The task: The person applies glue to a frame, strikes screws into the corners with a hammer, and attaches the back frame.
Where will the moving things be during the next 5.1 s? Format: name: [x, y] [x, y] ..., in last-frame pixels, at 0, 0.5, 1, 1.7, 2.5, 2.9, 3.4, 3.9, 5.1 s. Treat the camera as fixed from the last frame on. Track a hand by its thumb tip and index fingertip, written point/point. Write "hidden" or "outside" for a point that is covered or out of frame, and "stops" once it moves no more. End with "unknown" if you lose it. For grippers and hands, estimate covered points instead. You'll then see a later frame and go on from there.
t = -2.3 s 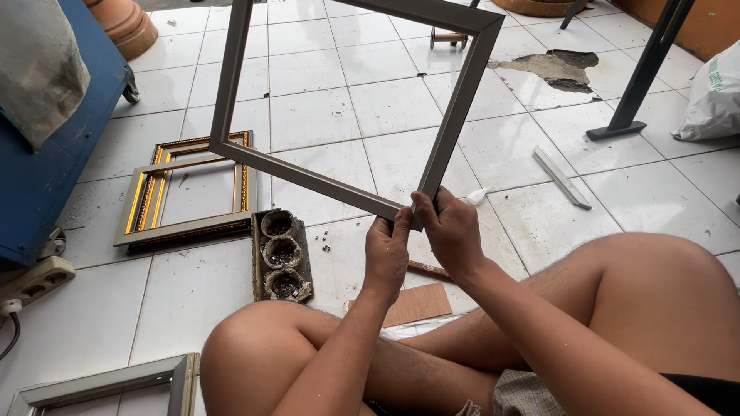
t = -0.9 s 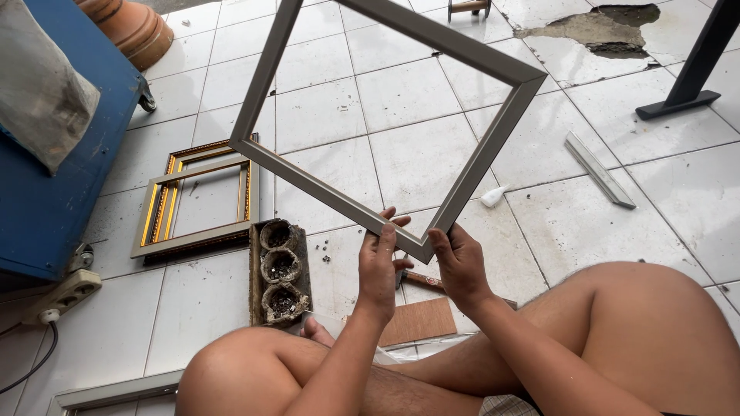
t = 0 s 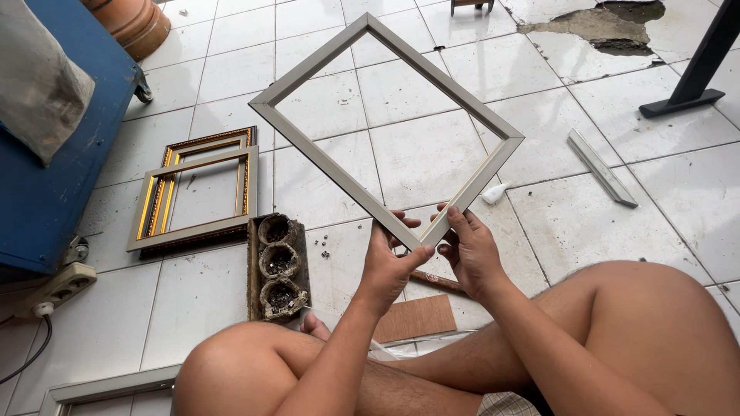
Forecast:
picture frame with grey back and black-gold front: [387, 129] [406, 106] [360, 155] [411, 139] [463, 132] [488, 115] [362, 97] [379, 162] [374, 157]
left hand: [434, 251]/[402, 217] [385, 225]/[357, 202] [386, 217]/[373, 200] [399, 233]/[392, 210] [384, 228]/[382, 226] [419, 247]/[414, 206] [383, 222]/[378, 203] [382, 229]/[377, 219] [380, 282]/[379, 284]
right hand: [450, 207]/[441, 206] [440, 211]/[437, 203] [440, 211]/[433, 219] [438, 210]/[431, 204] [430, 223]/[431, 218] [424, 219]/[426, 201] [419, 217]/[430, 213] [402, 233]/[405, 231] [409, 232]/[406, 235]

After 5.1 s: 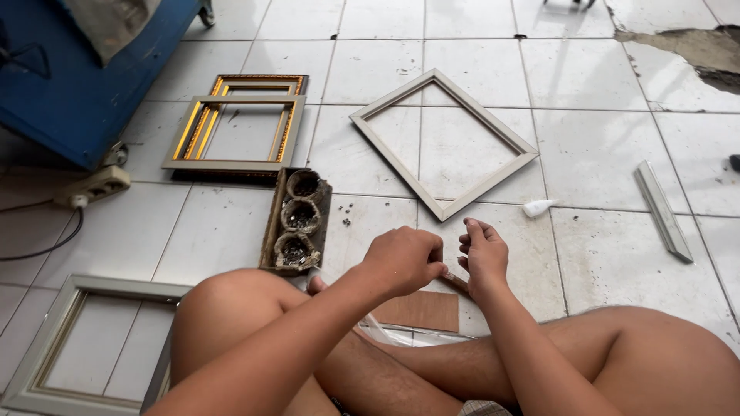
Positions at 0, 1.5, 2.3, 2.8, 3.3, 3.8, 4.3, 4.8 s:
small hammer with wooden handle: [458, 283] [458, 283] [458, 283] [458, 283] [458, 283] [458, 283] [458, 283] [452, 266]
left hand: [437, 265]/[435, 266] [432, 205]/[431, 203] [465, 259]/[459, 230] [466, 266]/[460, 246] [467, 266]/[459, 248] [468, 267]/[460, 248] [457, 251]/[454, 243] [411, 231]/[415, 210]
right hand: [470, 223]/[465, 225] [432, 214]/[433, 203] [488, 209]/[487, 198] [466, 210]/[461, 189] [463, 212]/[460, 186] [463, 210]/[462, 184] [477, 225]/[475, 209] [460, 276]/[468, 262]

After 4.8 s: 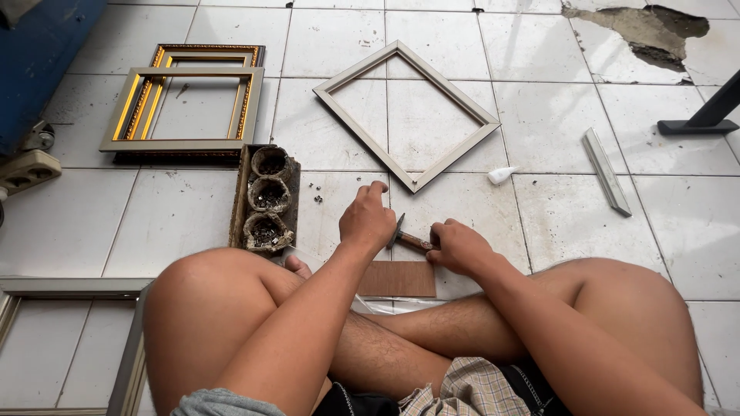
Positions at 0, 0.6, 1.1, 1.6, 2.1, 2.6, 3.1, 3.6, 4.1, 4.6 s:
small hammer with wooden handle: [423, 245] [458, 190] [436, 192] [434, 189] [426, 194] [432, 189] [440, 175] [424, 174] [422, 175] [429, 169]
left hand: [380, 213]/[383, 192] [411, 241]/[418, 217] [412, 250]/[414, 227] [417, 254]/[412, 234] stops
right hand: [430, 255]/[437, 240] [458, 210]/[465, 196] [445, 214]/[436, 181] [443, 210]/[433, 177] [438, 216]/[424, 187] [439, 210]/[431, 178] [432, 190]/[433, 188] [421, 189]/[420, 187] [420, 190]/[419, 186] [425, 186]/[425, 176]

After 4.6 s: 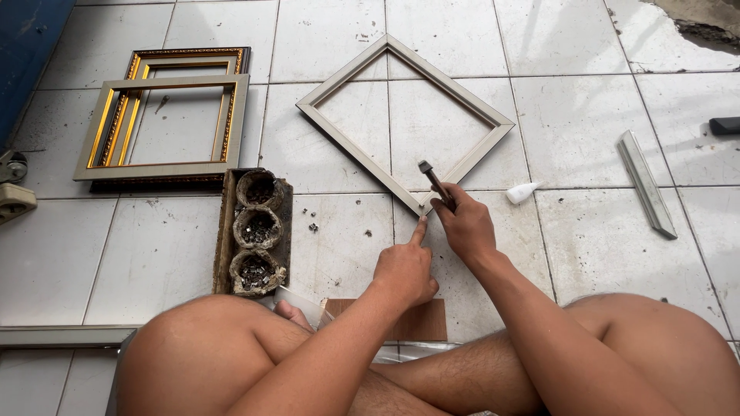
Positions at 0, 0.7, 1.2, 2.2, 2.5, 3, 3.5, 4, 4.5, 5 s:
small hammer with wooden handle: [438, 186] [444, 217] [434, 218] [439, 210] [438, 210] [440, 212] [450, 212] [440, 219] [437, 219] [447, 209]
right hand: [434, 204]/[434, 192] [453, 240]/[444, 204] [443, 238]/[431, 205] [444, 231]/[441, 194] [446, 233]/[439, 197] [446, 233]/[437, 197] [454, 234]/[454, 199] [446, 239]/[440, 206] [443, 238]/[437, 205] [450, 230]/[449, 192]

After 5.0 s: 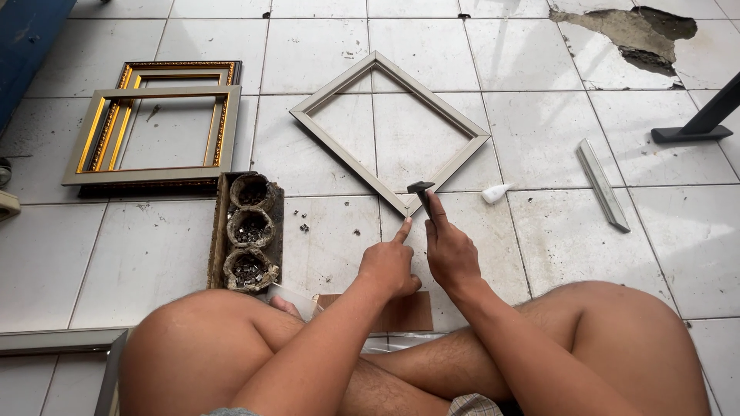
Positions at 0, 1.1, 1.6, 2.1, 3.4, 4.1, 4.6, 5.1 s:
small hammer with wooden handle: [428, 206] [422, 217] [420, 236] [392, 273] [420, 286] stops
left hand: [411, 279]/[405, 260] [411, 280]/[405, 259] [357, 217]/[357, 216] [303, 224]/[303, 224] [405, 214]/[404, 209] [404, 202]/[391, 199] [404, 202]/[392, 200] [388, 240]/[395, 224]
right hand: [431, 224]/[429, 190] [426, 232]/[422, 208] [414, 244]/[431, 256] [401, 266]/[399, 263] [412, 209]/[409, 202] [409, 202]/[406, 199] [408, 205]/[408, 201] [412, 206]/[415, 201]

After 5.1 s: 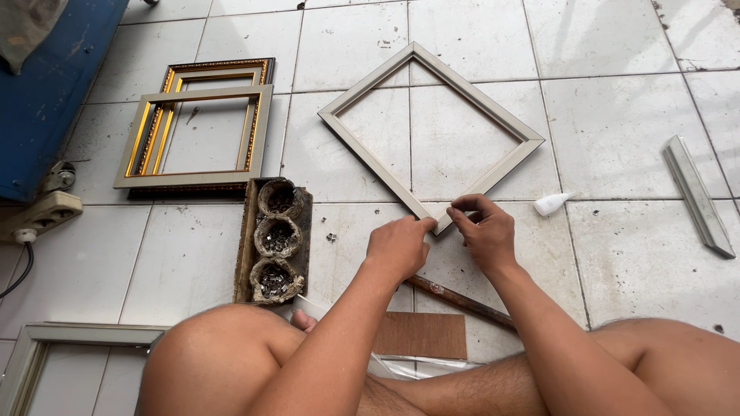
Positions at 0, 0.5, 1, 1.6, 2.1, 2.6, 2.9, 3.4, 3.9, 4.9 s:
small hammer with wooden handle: [453, 297] [453, 297] [453, 297] [453, 297] [447, 280] [457, 268] [503, 231] [465, 249] [465, 231] [467, 231]
small metal corner fastener: [449, 208] [443, 215] [437, 221] [441, 224] [441, 224] [441, 224] [441, 224] [441, 224] [441, 224] hidden
left hand: [423, 245]/[431, 228] [429, 255]/[432, 238] [428, 252]/[433, 235] [429, 258]/[434, 232] [422, 253]/[419, 230] [400, 236]/[401, 218] [435, 267]/[433, 257] [449, 293]/[444, 267] [456, 297]/[437, 277] [456, 302]/[432, 283]
right hand: [450, 210]/[454, 205] [444, 221]/[432, 212] [444, 220]/[442, 193] [466, 210]/[476, 190] [447, 271]/[458, 256] [477, 277]/[481, 252] [499, 269]/[514, 236] [485, 286]/[477, 245] [479, 272]/[476, 228] [475, 269]/[477, 226]

